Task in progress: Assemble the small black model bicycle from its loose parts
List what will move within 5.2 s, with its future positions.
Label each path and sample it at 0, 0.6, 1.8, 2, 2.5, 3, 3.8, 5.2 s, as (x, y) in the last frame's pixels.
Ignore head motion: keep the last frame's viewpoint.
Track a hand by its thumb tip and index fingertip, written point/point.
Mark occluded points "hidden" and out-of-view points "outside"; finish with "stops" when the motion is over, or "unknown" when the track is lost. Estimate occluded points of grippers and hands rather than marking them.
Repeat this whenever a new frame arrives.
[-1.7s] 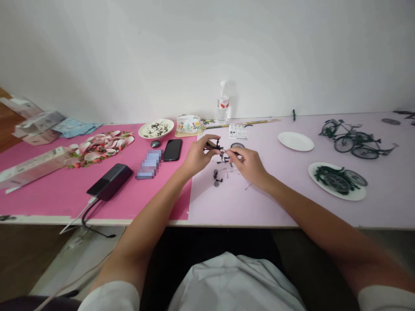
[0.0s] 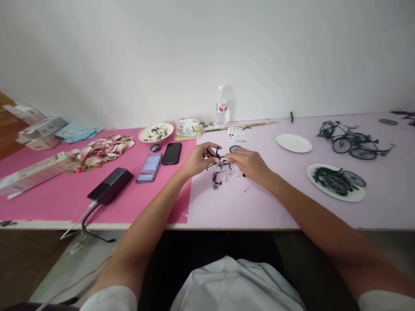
black model bicycle frame: (214, 156) (216, 158) (217, 156) (218, 156) (219, 149) (223, 151) (214, 147) (212, 145)
black spoked model wheel: hidden (249, 157) (249, 157) (249, 157) (249, 157) (249, 157) (249, 157) (234, 150)
small thin screwdriver: (229, 159) hidden (233, 153) (234, 154) (239, 147) (242, 146) (254, 141) (250, 139)
left hand: (223, 160)/(220, 150) (222, 163)/(223, 154) (223, 158)/(221, 152) (224, 159)/(222, 154) (218, 154)/(210, 136) (227, 158)/(225, 154) (225, 155)/(221, 155) (221, 149)/(218, 153)
right hand: (229, 158)/(223, 161) (229, 162)/(225, 166) (226, 155)/(228, 158) (224, 155)/(227, 159) (232, 148)/(232, 150) (236, 146)/(234, 148) (245, 152)/(256, 149) (234, 149)/(249, 147)

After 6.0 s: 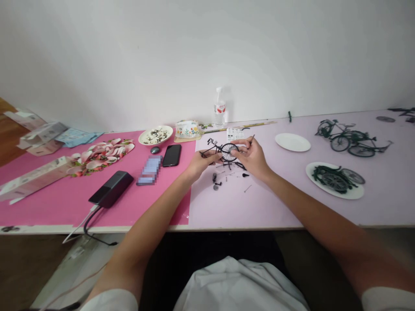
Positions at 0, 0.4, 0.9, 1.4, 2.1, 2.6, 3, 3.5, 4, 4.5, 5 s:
small thin screwdriver: (251, 139) (251, 139) (251, 139) (251, 139) (250, 146) (244, 156) hidden hidden hidden hidden (244, 160)
right hand: (231, 150)/(246, 147) (231, 151)/(247, 148) (231, 150)/(247, 148) (239, 141)/(244, 147) (244, 147)/(244, 148) (237, 158)/(235, 158) (230, 168)/(225, 166) (231, 166)/(227, 167) (224, 169)/(223, 170) stops

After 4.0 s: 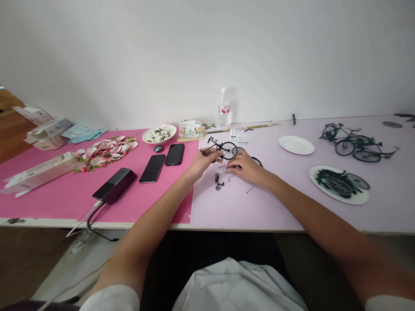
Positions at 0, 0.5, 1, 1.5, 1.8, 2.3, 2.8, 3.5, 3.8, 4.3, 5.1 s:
right hand: (227, 169)/(225, 170) (224, 172)/(223, 174) (225, 169)/(224, 172) (225, 170)/(222, 170) (225, 177)/(224, 174) (220, 173)/(220, 177) (219, 176)/(220, 179) (218, 180)/(220, 184) (221, 177)/(221, 184) (220, 178)/(220, 181) (230, 175)/(229, 176)

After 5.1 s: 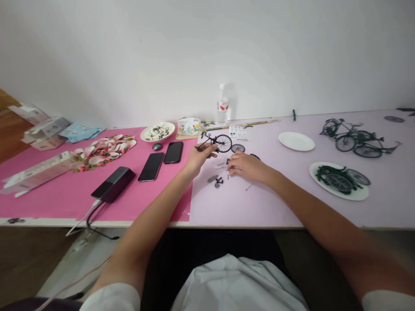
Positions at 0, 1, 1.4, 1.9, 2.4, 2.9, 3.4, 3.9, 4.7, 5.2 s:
black model bicycle frame: (209, 141) (212, 144) (215, 146) (215, 146) (215, 146) (215, 147) stops
black spoked model wheel: (223, 143) (225, 146) (227, 148) (228, 149) (229, 148) (229, 149) (229, 154) (230, 153) stops
left hand: (220, 145)/(215, 148) (222, 148)/(217, 152) (225, 151)/(220, 154) (226, 151)/(221, 155) (227, 152)/(222, 155) (227, 153)/(222, 156) (230, 155)/(224, 156) (229, 154)/(222, 156) (230, 160)/(225, 156) (228, 159)/(224, 155)
right hand: (229, 172)/(229, 173) (225, 159)/(223, 156) (225, 159)/(225, 155) (226, 158)/(226, 156) (226, 158)/(226, 156) (226, 158)/(226, 156) (226, 158)/(231, 150) (231, 153)/(234, 148) (230, 152)/(234, 145) (232, 154)/(234, 141)

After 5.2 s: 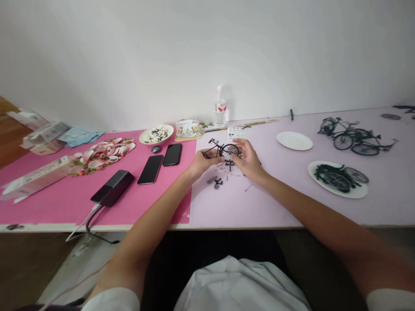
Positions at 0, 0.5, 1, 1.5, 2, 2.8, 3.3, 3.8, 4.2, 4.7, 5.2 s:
right hand: (230, 155)/(233, 142) (231, 155)/(232, 143) (232, 154)/(233, 142) (238, 149)/(236, 145) (222, 174)/(224, 175) (224, 181)/(222, 182) (221, 174)/(220, 177) (232, 149)/(233, 151) (229, 151)/(228, 153) stops

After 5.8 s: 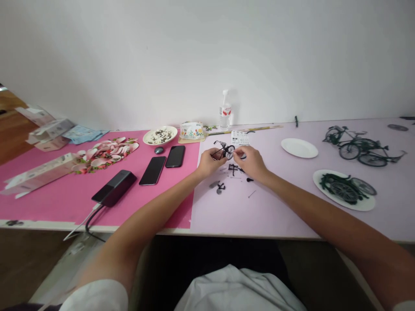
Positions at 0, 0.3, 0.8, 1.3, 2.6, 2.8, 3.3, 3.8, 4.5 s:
right hand: (233, 154)/(233, 155) (234, 155)/(233, 157) (236, 158)/(235, 160) (237, 158)/(236, 160) stops

